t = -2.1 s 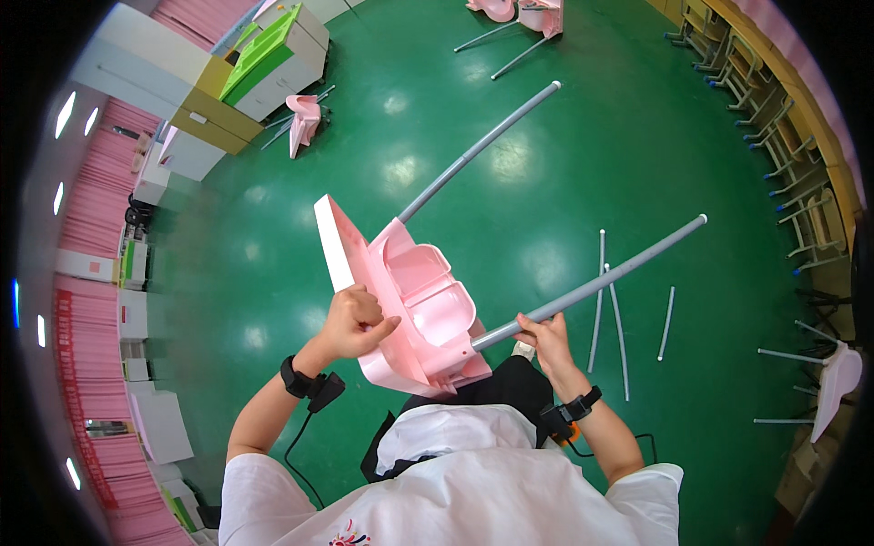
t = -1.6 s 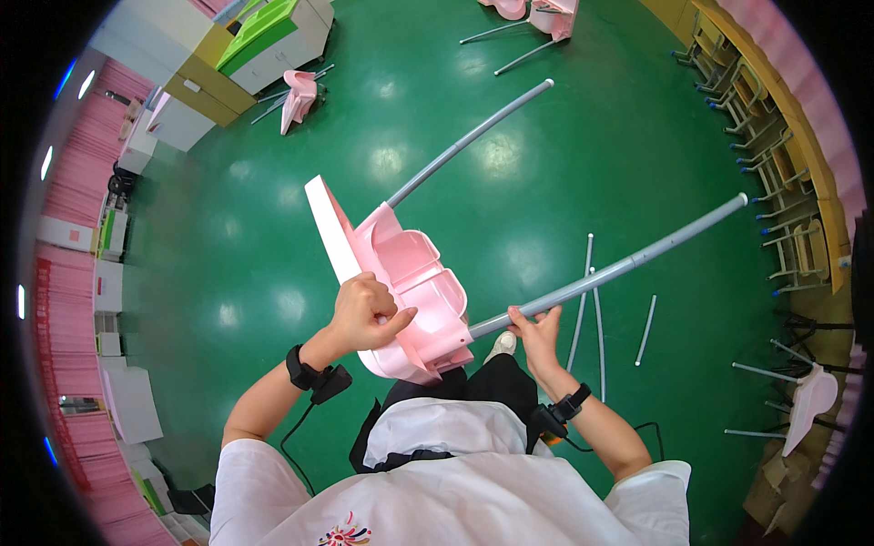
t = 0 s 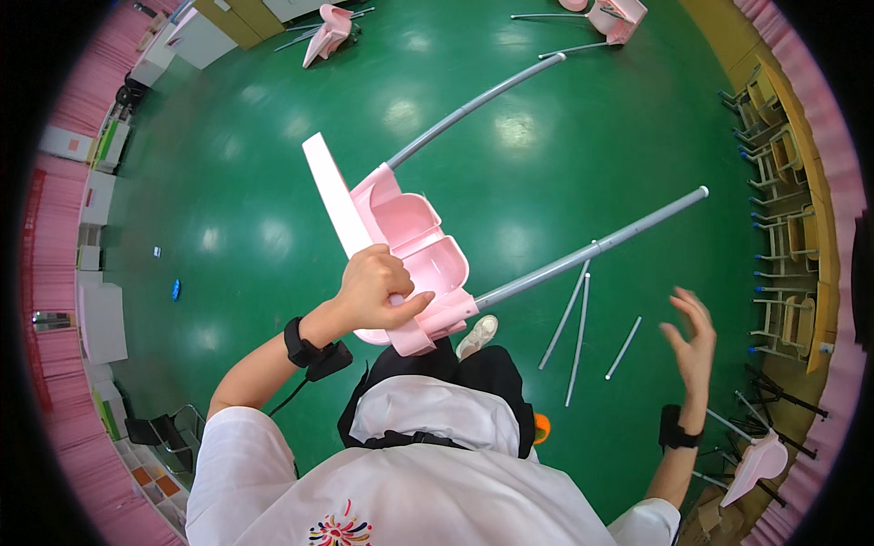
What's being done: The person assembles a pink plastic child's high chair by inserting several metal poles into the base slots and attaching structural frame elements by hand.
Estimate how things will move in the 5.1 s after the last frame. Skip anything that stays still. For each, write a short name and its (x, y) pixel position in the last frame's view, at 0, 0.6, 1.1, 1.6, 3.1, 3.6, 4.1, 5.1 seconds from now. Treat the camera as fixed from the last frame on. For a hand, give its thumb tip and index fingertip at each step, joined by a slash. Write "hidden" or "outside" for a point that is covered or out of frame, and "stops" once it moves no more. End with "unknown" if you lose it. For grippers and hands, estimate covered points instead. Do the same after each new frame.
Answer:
pink high chair seat with tray: (397, 255) (403, 254) (384, 253) (357, 254) (365, 259) (363, 261) (365, 265) (345, 263)
gray metal leg pole: (595, 248) (600, 243) (597, 253) (597, 257) (592, 273) (591, 275) (590, 270) (582, 290)
left hand: (421, 296)/(384, 301) (429, 293)/(393, 300) (415, 301)/(378, 309) (426, 307)/(393, 310) (403, 308)/(365, 315) (404, 312)/(365, 317) (409, 310)/(369, 317) (335, 302)/(303, 310)
right hand: (664, 330)/(678, 302) (510, 297)/(512, 272) (488, 313)/(509, 292) (493, 312)/(513, 295) (473, 322)/(489, 307) (472, 322)/(486, 307) (475, 321)/(487, 309) (456, 331)/(464, 315)

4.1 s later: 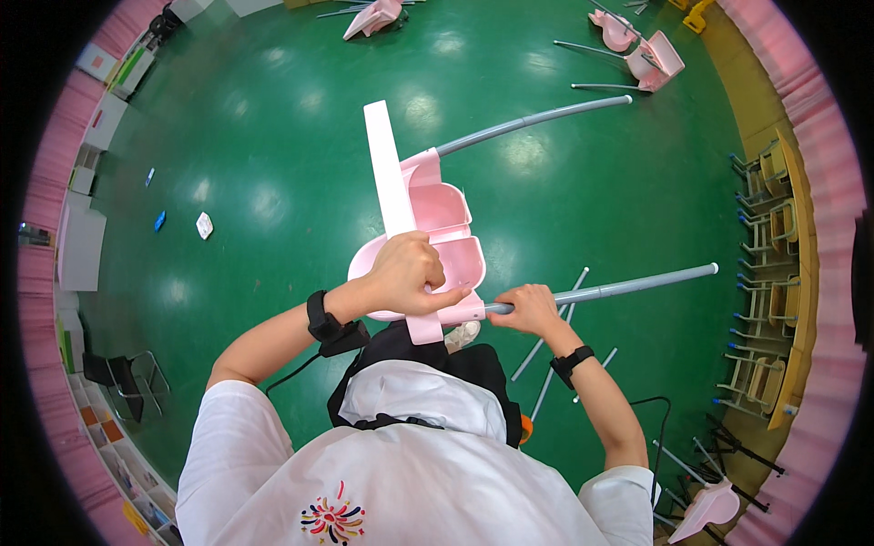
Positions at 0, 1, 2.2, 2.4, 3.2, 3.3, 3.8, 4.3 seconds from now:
pink high chair seat with tray: (423, 238) (401, 231) (400, 233) (406, 231) (463, 257) (454, 263) (445, 298) (442, 291)
gray metal leg pole: (605, 291) (598, 306) (589, 301) (588, 305) (614, 346) (607, 345) (597, 326) (575, 278)
left hand: (456, 290)/(415, 289) (380, 268)/(342, 269) (429, 249)/(390, 248) (453, 245)/(420, 240) (417, 230)/(426, 245) (407, 258)/(420, 273) (422, 283)/(433, 298) (419, 266)/(433, 281)
right hand: (494, 318)/(503, 309) (475, 323)/(484, 309) (458, 318)/(460, 301) (459, 314)/(469, 299) (487, 292)/(502, 281) (479, 294)/(495, 284) (478, 295)/(496, 286) (480, 262)/(494, 252)

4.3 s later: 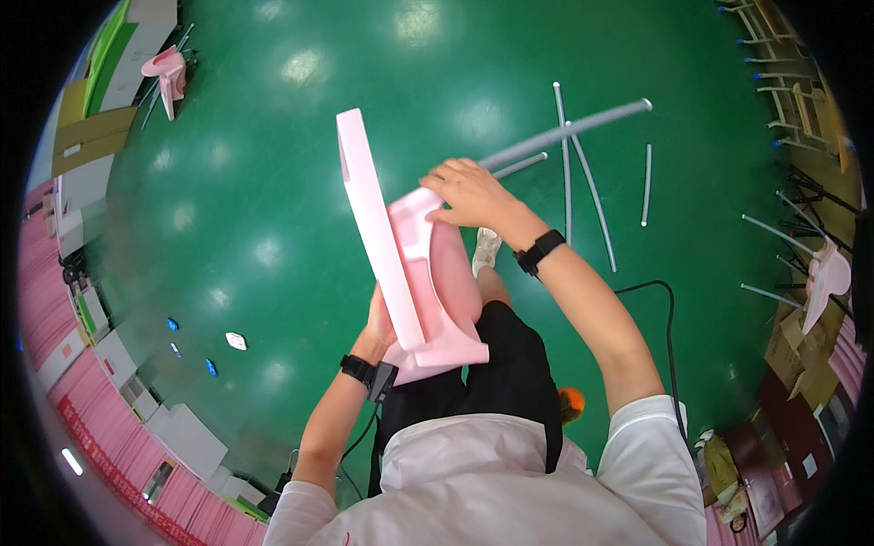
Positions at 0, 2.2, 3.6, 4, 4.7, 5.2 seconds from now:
pink high chair seat with tray: (421, 273) (355, 251) (333, 283) (352, 294) (363, 294) (351, 287)
gray metal leg pole: (553, 136) (394, 112) (423, 84) (437, 105) (437, 89) (404, 72)
gray metal leg pole: (567, 164) (565, 164) (565, 172) (534, 169) (555, 118) (590, 91)
left hand: (379, 266)/(409, 259) (459, 235)/(440, 223) (327, 310)/(305, 303) (347, 322)/(324, 316) (365, 326)/(340, 324) (361, 323)/(342, 319)
right hand: (429, 215)/(434, 187) (566, 243)/(571, 241) (567, 183)/(555, 184) (498, 191)/(498, 199) (487, 162)/(488, 163) (459, 174)/(475, 169)

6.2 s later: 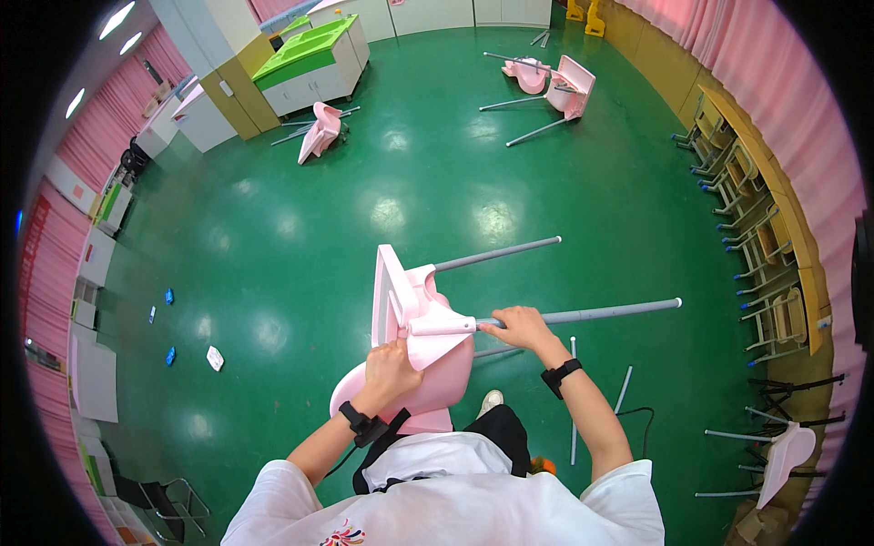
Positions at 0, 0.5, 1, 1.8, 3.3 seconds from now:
right hand: (483, 329)/(497, 322) (483, 330)/(499, 322) (484, 331)/(502, 325) (484, 331)/(503, 325) (542, 348)/(545, 344)

